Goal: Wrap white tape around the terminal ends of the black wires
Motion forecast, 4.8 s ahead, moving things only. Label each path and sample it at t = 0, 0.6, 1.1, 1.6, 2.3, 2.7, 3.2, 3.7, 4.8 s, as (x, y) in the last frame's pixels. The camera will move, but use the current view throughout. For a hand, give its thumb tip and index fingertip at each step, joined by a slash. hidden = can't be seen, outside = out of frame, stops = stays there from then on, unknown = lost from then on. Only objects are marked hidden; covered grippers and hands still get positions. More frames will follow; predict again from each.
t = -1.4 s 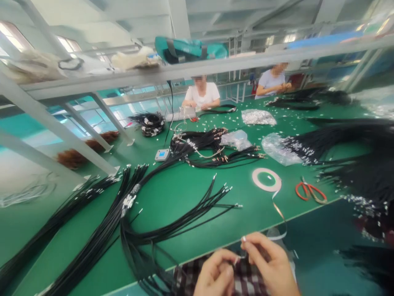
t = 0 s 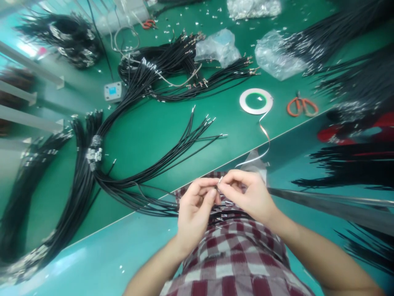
white and copper tape strip: (263, 153) (260, 153) (265, 155) (260, 154) (263, 157) (259, 158) (254, 154) (256, 156) (251, 154)
black wire with terminal: (217, 187) (221, 189) (213, 189) (206, 186) (205, 183) (205, 184) (204, 184) (198, 183) (199, 186)
left hand: (216, 190)/(217, 182) (216, 198)/(219, 186) (212, 190)/(210, 187) (206, 185)/(205, 183) (204, 183)/(202, 181) (204, 184)/(205, 182) (205, 186)/(201, 186) (199, 183)/(200, 188) (200, 186)/(197, 189)
right hand: (218, 183)/(221, 194) (222, 185)/(224, 195) (218, 186)/(216, 192) (211, 181)/(212, 194) (211, 181)/(210, 190) (204, 179)/(209, 188) (208, 181)/(206, 187) (202, 177)/(201, 184) (203, 181)/(200, 182)

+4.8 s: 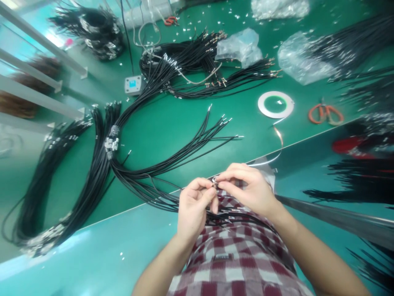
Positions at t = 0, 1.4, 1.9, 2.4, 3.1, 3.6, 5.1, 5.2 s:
white and copper tape strip: (274, 159) (317, 154) (307, 162) (321, 158) (321, 162) (317, 161) (321, 163) (323, 165)
black wire with terminal: (215, 186) (237, 221) hidden hidden hidden hidden hidden hidden
black wire with terminal: hidden hidden hidden (202, 147) (252, 197) (235, 203) (253, 199) (255, 201)
left hand: (218, 186)/(212, 188) (258, 239)/(252, 212) outside (220, 150)/(221, 147) (257, 194)/(260, 199) (236, 208)/(240, 213) (264, 202)/(253, 204) (264, 202)/(252, 206)
right hand: (220, 182)/(216, 182) (296, 166)/(294, 163) (274, 177)/(273, 177) (283, 173)/(279, 174) (271, 174)/(268, 178) (256, 167)/(252, 172) (265, 198)/(262, 205) (267, 198)/(263, 205)

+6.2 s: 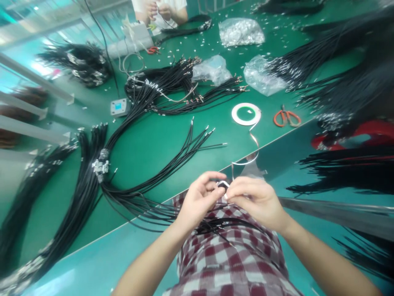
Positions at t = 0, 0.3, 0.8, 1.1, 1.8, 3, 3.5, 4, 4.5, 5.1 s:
white and copper tape strip: (255, 158) (256, 152) (254, 149) (254, 149) (247, 152) (246, 162) (249, 162) stops
black wire with terminal: (222, 188) (220, 188) (216, 183) (214, 184) (215, 191) (215, 192) (217, 189) (216, 191) (211, 191) (208, 190)
left hand: (227, 189)/(225, 182) (222, 189)/(223, 185) (218, 185)/(214, 177) (213, 181)/(219, 186) (218, 189)/(221, 199) (215, 194)/(216, 187) (214, 199)/(220, 189) (214, 196)/(217, 188) (211, 190)/(211, 187) (208, 191)/(209, 186)
right hand: (228, 196)/(223, 200) (226, 189)/(219, 191) (225, 183)/(222, 187) (231, 180)/(228, 184) (217, 184)/(214, 188) (218, 189)/(217, 194) (219, 188)/(220, 194) (218, 188)/(218, 195) (216, 191)/(218, 201) (212, 184)/(214, 192)

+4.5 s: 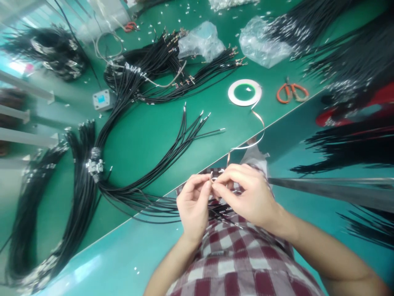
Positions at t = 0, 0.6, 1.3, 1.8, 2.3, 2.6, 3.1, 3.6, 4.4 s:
white and copper tape strip: (254, 145) (251, 146) (251, 146) (246, 146) (247, 145) (246, 145) (244, 144) (267, 134) (277, 132)
black wire with terminal: (211, 183) (207, 181) (203, 182) (198, 182) (201, 182) (199, 183) (202, 186) (224, 205) hidden
left hand: (211, 181)/(210, 177) (207, 182)/(208, 177) (203, 182)/(203, 183) (200, 181)/(201, 194) (203, 185)/(200, 186) (199, 181)/(202, 190) (203, 185)/(207, 192) (233, 195)/(231, 187) (234, 172)/(237, 166)
right hand: (216, 181)/(218, 192) (212, 175)/(214, 183) (209, 176)/(208, 182) (202, 177)/(202, 183) (205, 178)/(202, 182) (202, 178)/(200, 182) (202, 181)/(204, 183) (242, 151)/(242, 149) (256, 150)/(255, 150)

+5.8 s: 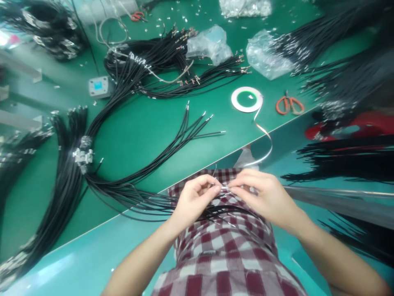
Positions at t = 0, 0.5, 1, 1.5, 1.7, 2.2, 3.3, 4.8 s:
white and copper tape strip: (266, 156) (255, 149) (254, 148) (255, 148) (255, 148) (248, 150) (245, 150) (240, 147)
black wire with terminal: (216, 183) (217, 181) (216, 181) (212, 177) (210, 176) (209, 180) (211, 177) (202, 182)
left hand: (225, 186)/(222, 190) (226, 186)/(222, 188) (217, 184)/(220, 177) (216, 181)/(216, 168) (210, 175)/(216, 181) (210, 181)/(209, 174) (209, 187)/(213, 175) (202, 182)/(201, 178)
right hand: (232, 188)/(228, 190) (230, 201)/(227, 206) (222, 182)/(216, 185) (224, 176)/(222, 181) (224, 176)/(221, 181) (214, 179)/(212, 183) (214, 176)/(216, 183) (206, 176)/(208, 185)

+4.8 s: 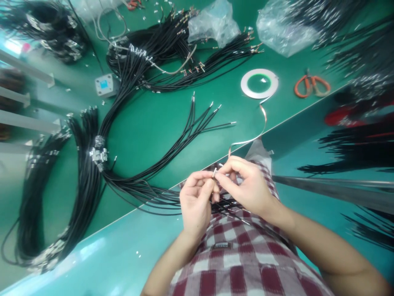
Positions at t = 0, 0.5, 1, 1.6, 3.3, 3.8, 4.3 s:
white and copper tape strip: (255, 139) (254, 139) (249, 139) (258, 139) (290, 141) (304, 148) (294, 142)
left hand: (214, 178)/(212, 174) (213, 182)/(209, 183) (211, 177)/(214, 189) (210, 177)/(209, 180) unknown
right hand: (218, 172)/(220, 181) (216, 177)/(216, 183) (213, 177)/(213, 182) (217, 174)/(214, 176) (259, 161)/(259, 166) (257, 169)/(256, 172) (268, 165)/(264, 165)

